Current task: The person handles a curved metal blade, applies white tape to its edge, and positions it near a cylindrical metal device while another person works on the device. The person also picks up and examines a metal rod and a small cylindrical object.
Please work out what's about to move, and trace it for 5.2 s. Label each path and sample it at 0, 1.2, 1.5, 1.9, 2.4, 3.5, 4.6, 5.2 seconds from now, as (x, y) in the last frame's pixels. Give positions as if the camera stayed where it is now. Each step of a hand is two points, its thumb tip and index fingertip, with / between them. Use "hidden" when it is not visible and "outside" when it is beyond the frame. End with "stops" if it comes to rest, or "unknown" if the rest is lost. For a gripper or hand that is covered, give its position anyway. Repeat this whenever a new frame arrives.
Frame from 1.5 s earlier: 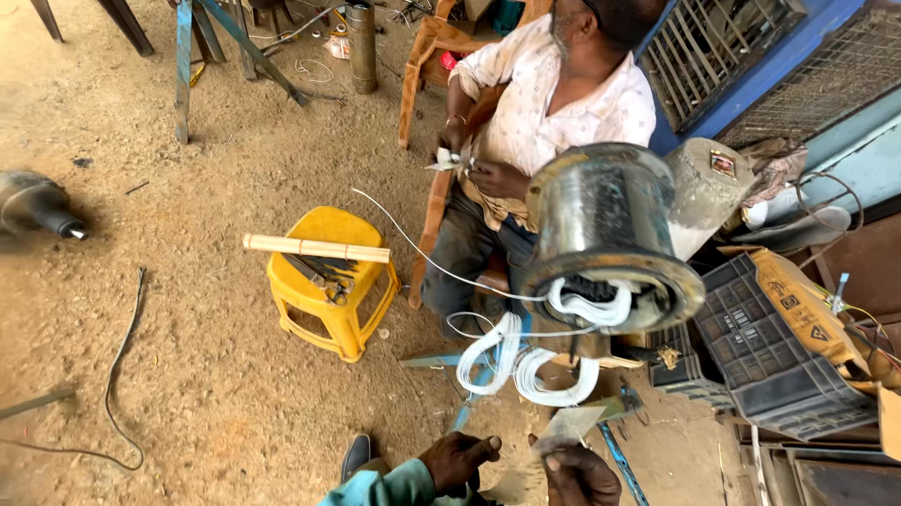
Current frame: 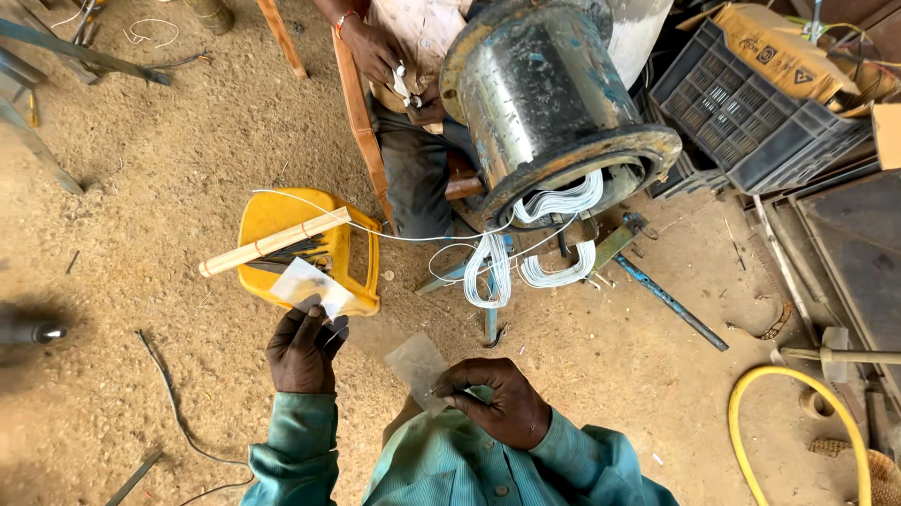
cylindrical metal motor housing: (552, 105) (548, 110) (537, 112) (543, 114) (533, 113) (541, 134) (551, 262) (551, 262)
clear plastic strip: (366, 330) (380, 282) (381, 260) (365, 255) (353, 263) (357, 275) (402, 344) (440, 358)
left hand: (314, 311)/(313, 299) (366, 262)/(372, 259) (372, 259)/(377, 254) (354, 270)/(359, 263) (349, 269)/(355, 262) (347, 278)/(354, 273) (382, 339)/(380, 333) (387, 351)/(389, 351)
right hand: (450, 403)/(441, 392) (534, 169)/(659, 143) (533, 167)/(645, 121) (546, 147)/(634, 104) (541, 151)/(634, 112) (575, 155)/(644, 45) (692, 277)/(677, 232) (537, 366)/(523, 344)

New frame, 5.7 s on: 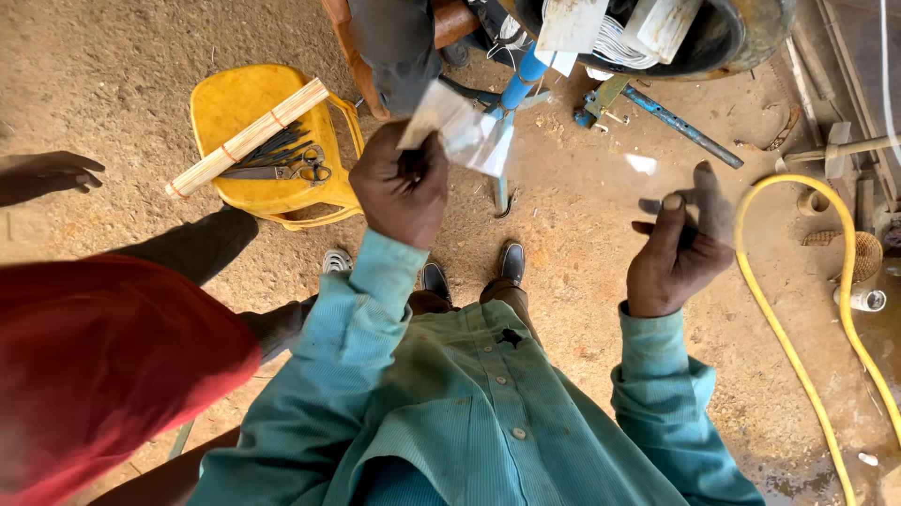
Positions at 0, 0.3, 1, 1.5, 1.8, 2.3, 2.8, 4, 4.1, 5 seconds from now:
clear plastic strip: (486, 138) (596, 112) (634, 96) (633, 87) (610, 88) (613, 103) (626, 76) (636, 61) (638, 52) (631, 58)
left hand: (435, 137)/(429, 131) (482, 99)/(482, 75) (546, 48)/(570, 3) (546, 39)/(553, 13) (511, 35)/(518, 14) (518, 35)/(519, 24) (526, 31)/(532, 19) (523, 28)/(521, 39) (522, 26)/(522, 35) (514, 22)/(511, 31)
right hand: (677, 198)/(700, 169) (682, 146)/(713, 135) (659, 111)/(686, 109) (639, 113)/(652, 116) (624, 113)/(634, 121) (605, 119)/(614, 124) (632, 83)/(657, 80) (664, 90)/(677, 103) (668, 84)/(686, 100) (663, 81)/(681, 101)

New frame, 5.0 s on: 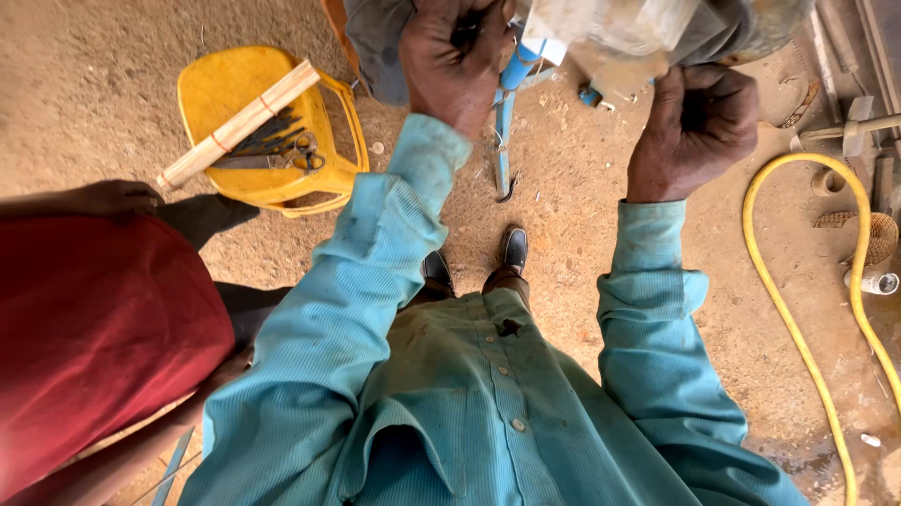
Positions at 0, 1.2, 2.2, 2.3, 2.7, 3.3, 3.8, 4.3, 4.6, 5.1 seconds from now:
clear plastic strip: (633, 39) outside (625, 8) (624, 6) outside outside outside outside outside outside
left hand: (503, 0)/(500, 11) (558, 56)/outside (549, 19)/outside (547, 17)/outside (531, 7)/outside outside outside outside outside (520, 6)/(504, 7)
right hand: (668, 64)/(688, 86) outside (636, 24)/outside (633, 8)/outside outside outside (718, 56)/(772, 80) (723, 51)/(778, 75) (705, 56)/(768, 73) (689, 58)/(759, 74)

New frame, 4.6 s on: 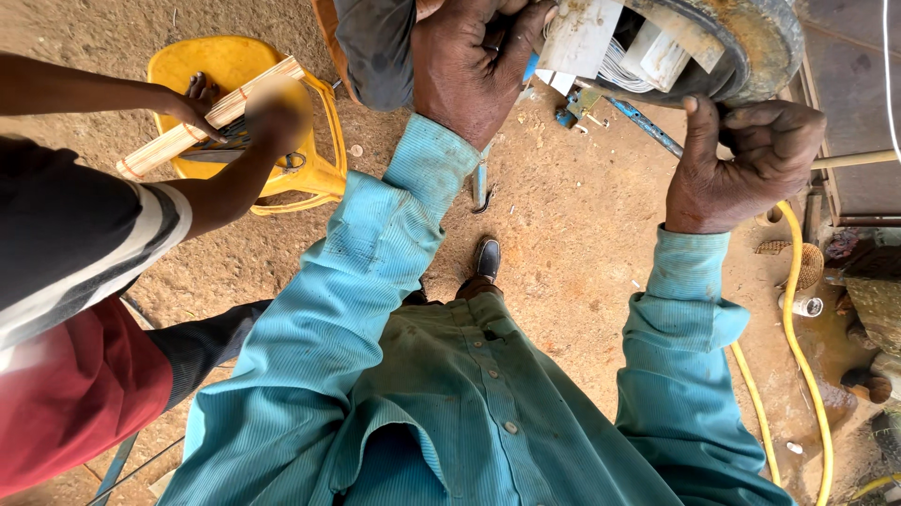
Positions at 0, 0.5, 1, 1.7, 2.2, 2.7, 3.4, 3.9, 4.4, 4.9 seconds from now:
clear plastic strip: (669, 25) (636, 41) (606, 57) (602, 58) (624, 52) (654, 53) (647, 22) (603, 33) (596, 58) (545, 116)
left hand: (547, 7)/(536, 8) (532, 35)/(517, 34) (522, 52)/(520, 52) (520, 32)/(505, 47) (520, 12)/(504, 17) (601, 22)/(591, 4) (554, 19)/(541, 8) (525, 27)/(511, 35) (502, 47)/(497, 39) (468, 98)/(466, 93)
right hand: (692, 99)/(746, 120) (678, 98)/(739, 120) (669, 106)/(732, 121) (670, 104)/(730, 119) (681, 97)/(738, 120) (680, 91)/(737, 118) (658, 99)/(706, 126) (636, 119)/(654, 109) (623, 138)/(651, 122) (615, 148)/(621, 152)

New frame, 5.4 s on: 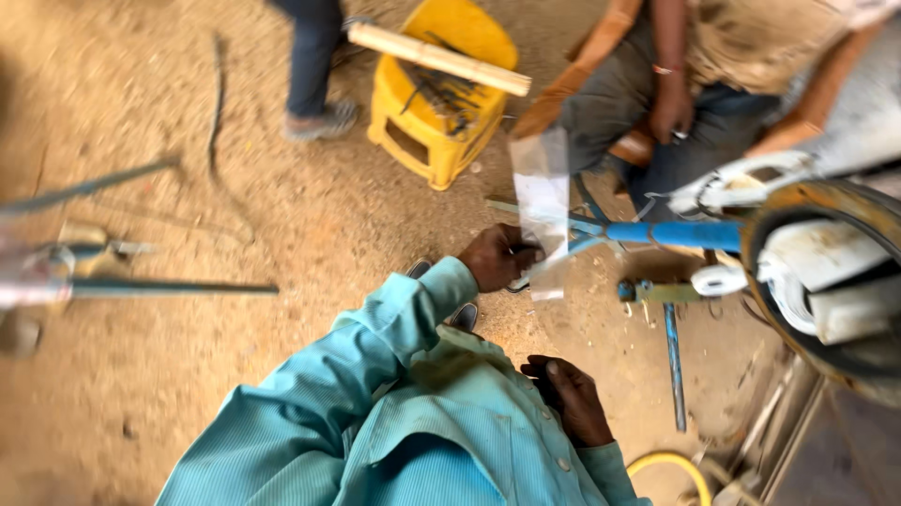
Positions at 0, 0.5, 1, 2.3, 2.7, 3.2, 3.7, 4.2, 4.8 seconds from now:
clear plastic strip: (542, 211) (474, 266) (368, 183) outside outside outside outside outside outside
left hand: (540, 254)/(545, 257) (462, 305)/(457, 299) (370, 247)/(377, 240) (89, 18)/(99, 19) outside outside outside outside outside
right hand: (559, 364)/(537, 364) (521, 295)/(523, 240) (353, 204)/(340, 209) outside outside outside outside outside outside

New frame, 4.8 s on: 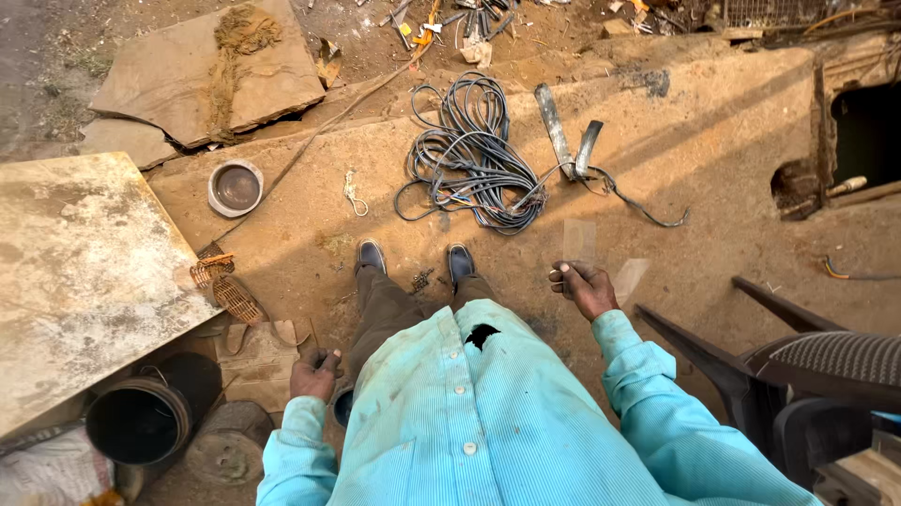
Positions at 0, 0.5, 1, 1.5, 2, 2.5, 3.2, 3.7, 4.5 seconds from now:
clear plastic strip: (598, 270) (590, 389) (663, 325) (657, 307) (661, 318) (727, 214) (770, 196) (772, 195) (773, 209)
curved dark grey strip: (566, 143) (566, 143) (566, 143) (566, 143) (581, 171) (676, 163) (707, 168) (724, 141) (682, 69)
left hand: (338, 352)/(337, 355) (307, 188)/(301, 190) (521, 253)/(513, 248) (567, 192)/(567, 191) (580, 190)/(578, 191) (673, 176)/(665, 184) (674, 128)/(677, 121) (743, 142)/(732, 138) (691, 43)/(691, 63)
right hand: (564, 268)/(554, 270) (561, 390)/(553, 386) (620, 312)/(616, 313) (606, 294)/(607, 286) (609, 307)/(607, 306) (684, 216)/(702, 197) (777, 175)/(760, 158) (758, 173)/(748, 160) (791, 167)/(811, 154)

